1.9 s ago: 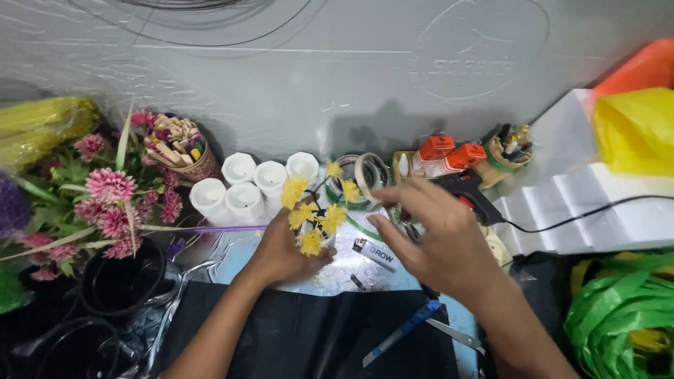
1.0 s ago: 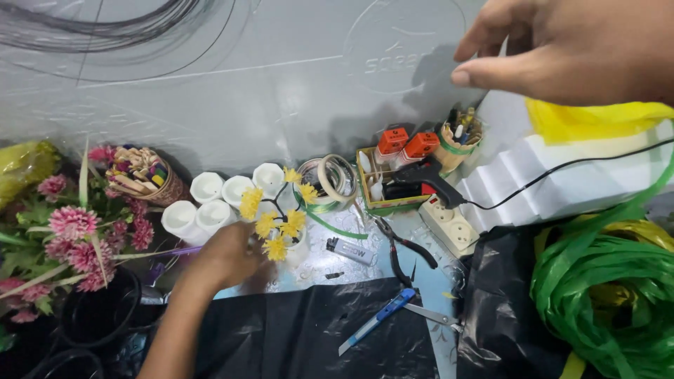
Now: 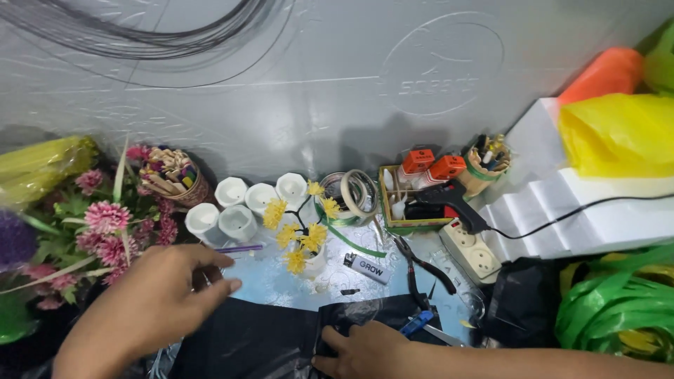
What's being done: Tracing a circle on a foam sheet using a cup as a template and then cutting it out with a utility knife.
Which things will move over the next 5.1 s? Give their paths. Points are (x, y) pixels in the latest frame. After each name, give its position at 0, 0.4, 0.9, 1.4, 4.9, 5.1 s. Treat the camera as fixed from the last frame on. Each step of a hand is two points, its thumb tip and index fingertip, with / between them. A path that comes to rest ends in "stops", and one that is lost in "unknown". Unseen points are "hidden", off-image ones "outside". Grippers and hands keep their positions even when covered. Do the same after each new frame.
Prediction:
white foam block: (558, 216) (558, 216) (558, 216) (569, 219) (423, 232) (442, 285)
left hand: (237, 283)/(230, 273) (420, 289)/(445, 278) (528, 212)/(533, 184) (534, 205)/(550, 188) (367, 319)/(315, 228) (377, 359)/(343, 265)
right hand: outside/(310, 364) (337, 357)/(341, 314) (601, 252)/(597, 194) (601, 255)/(603, 213) unknown

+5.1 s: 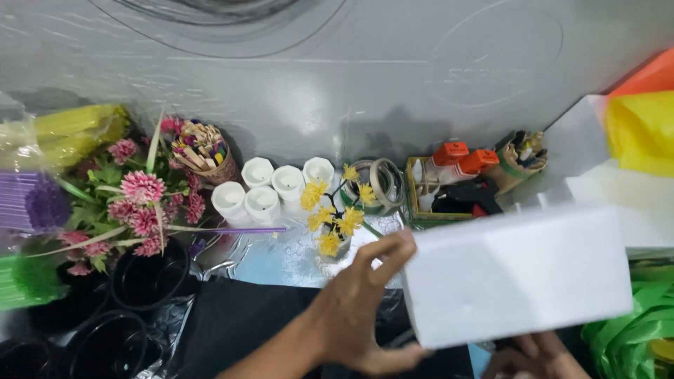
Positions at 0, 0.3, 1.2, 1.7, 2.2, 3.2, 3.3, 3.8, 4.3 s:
yellow artificial flower sprig: (337, 207) (337, 207) (333, 213) (336, 235) (342, 247) (364, 196) (351, 197) (299, 201) (270, 226)
white octagonal cup: (337, 247) (337, 247) (329, 244) (326, 239) (335, 233) (306, 219) (288, 216) (245, 243) (315, 272)
white foam block: (516, 276) (498, 281) (431, 257) stops
left hand: (423, 346)/(404, 250) (424, 357)/(414, 269) (343, 250)/(330, 224) (336, 242)/(320, 208) (347, 252)/(325, 208) (321, 226)/(291, 199) (311, 219)/(275, 197) (280, 248)/(229, 220) (346, 282)/(304, 242)
right hand: (513, 361)/(500, 329) (499, 309)/(488, 289) (454, 301)/(434, 320) (381, 272)/(384, 263) (346, 247)/(353, 239) (354, 215)/(367, 202) (345, 217)/(354, 205) (308, 225)/(312, 219) (312, 230)/(305, 220)

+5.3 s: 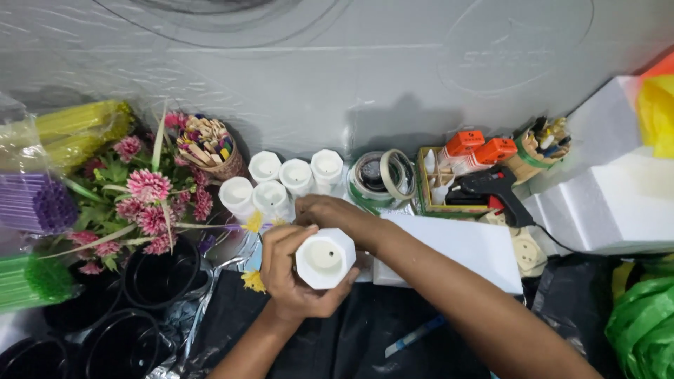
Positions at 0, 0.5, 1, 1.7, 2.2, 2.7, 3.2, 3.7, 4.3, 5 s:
yellow artificial flower sprig: (256, 244) (291, 197) (354, 148) (335, 177) (331, 179) (330, 181) (326, 177) (320, 179) (315, 176) (335, 163)
white octagonal cup: (324, 259) (334, 277) (328, 229) (329, 230) (331, 231) (327, 230) (325, 221) (322, 217) (321, 213) (324, 207)
left hand: (355, 269)/(312, 232) (366, 289)/(320, 249) (343, 236)/(316, 213) (342, 237)/(317, 218) (344, 238)/(317, 229) (345, 237)/(317, 226) (341, 230)/(314, 217) (341, 223)/(310, 210) (329, 231)/(305, 203) (274, 219)/(270, 208)
right hand: (310, 237)/(311, 241) (318, 211)/(325, 215) (347, 190)/(349, 170) (336, 210)/(329, 196) (361, 208)/(370, 210) (351, 211)/(357, 209) (348, 210)/(351, 205) (333, 209)/(335, 201) (325, 207)/(327, 197) (372, 207)/(369, 184)

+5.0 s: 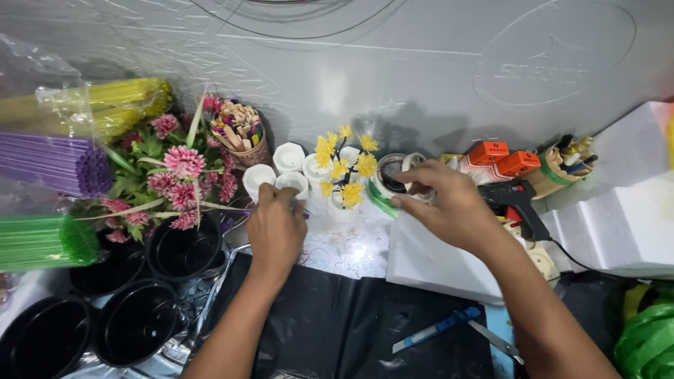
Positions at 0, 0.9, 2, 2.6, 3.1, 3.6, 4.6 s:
white octagonal cup: (292, 187) (354, 238) (422, 237) (431, 231) (428, 235) (433, 230) (423, 237)
left hand: (298, 207)/(295, 196) (320, 250)/(341, 254) (403, 257)/(401, 226) (417, 254)/(407, 218) (441, 294)/(432, 250) (308, 201)/(306, 178) (438, 272)/(427, 241)
right hand: (398, 203)/(397, 181) (432, 233)/(428, 214) (405, 260)/(419, 205) (414, 252)/(435, 203) (418, 254)/(432, 205) (413, 255)/(437, 199) (411, 259)/(421, 204)

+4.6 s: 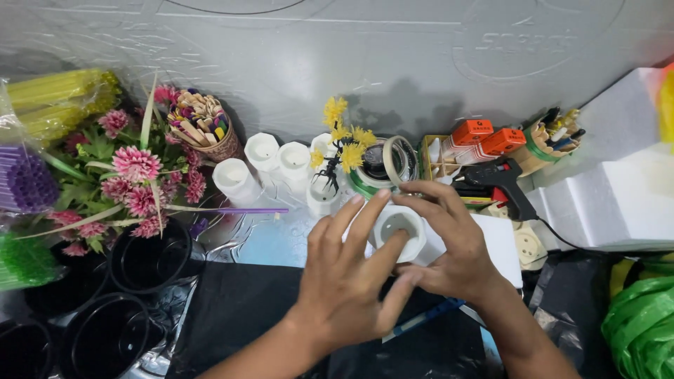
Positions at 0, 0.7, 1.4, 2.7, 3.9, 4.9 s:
yellow artificial flower sprig: (340, 142) (340, 142) (340, 142) (340, 142) (331, 131) (260, 136)
white octagonal cup: (322, 194) (322, 194) (322, 194) (322, 194) (322, 194) (352, 192)
white octagonal cup: (399, 233) (406, 230) (394, 234) (276, 195) hidden (278, 203)
left hand: (417, 270)/(404, 237) (418, 248)/(407, 243) (409, 259)/(386, 205) (293, 213)/(265, 174) (325, 165)/(316, 158) (278, 175)/(271, 171)
right hand: (388, 256)/(397, 196) (395, 249)/(407, 197) (396, 256)/(427, 187) (389, 228)/(386, 199) (374, 212)/(368, 202) (346, 212)/(353, 169)

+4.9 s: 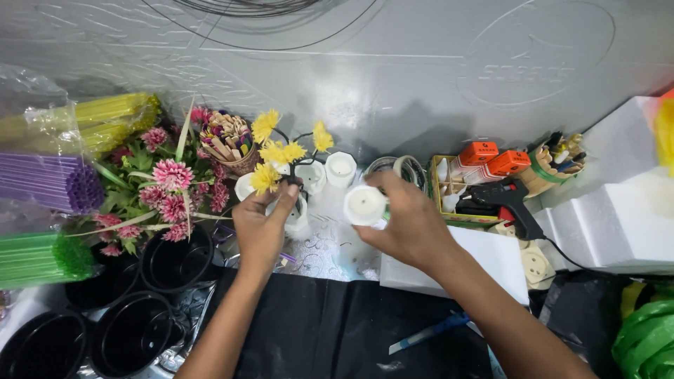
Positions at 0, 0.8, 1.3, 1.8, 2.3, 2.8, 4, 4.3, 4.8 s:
yellow artificial flower sprig: (284, 154) (324, 160) (344, 183) (292, 155) (301, 160) (299, 157) (336, 183) stops
white octagonal cup: (366, 206) (404, 199) (395, 207) (416, 192) (414, 192) (420, 191) (373, 236) (360, 234) (363, 239)
left hand: (299, 189)/(292, 186) (352, 189)/(358, 185) (379, 209)/(371, 191) (312, 181)/(293, 175) (308, 187)/(296, 189) (298, 195)/(280, 190) (391, 253)/(367, 209) (388, 242)/(357, 210) (387, 244)/(359, 212)
right hand: (360, 225)/(368, 185) (394, 216)/(417, 176) (389, 225)/(404, 182) (405, 212)/(429, 172) (402, 214)/(428, 174) (406, 211)/(434, 171) (369, 262)/(384, 217) (398, 180)/(400, 175) (382, 177)/(387, 187)

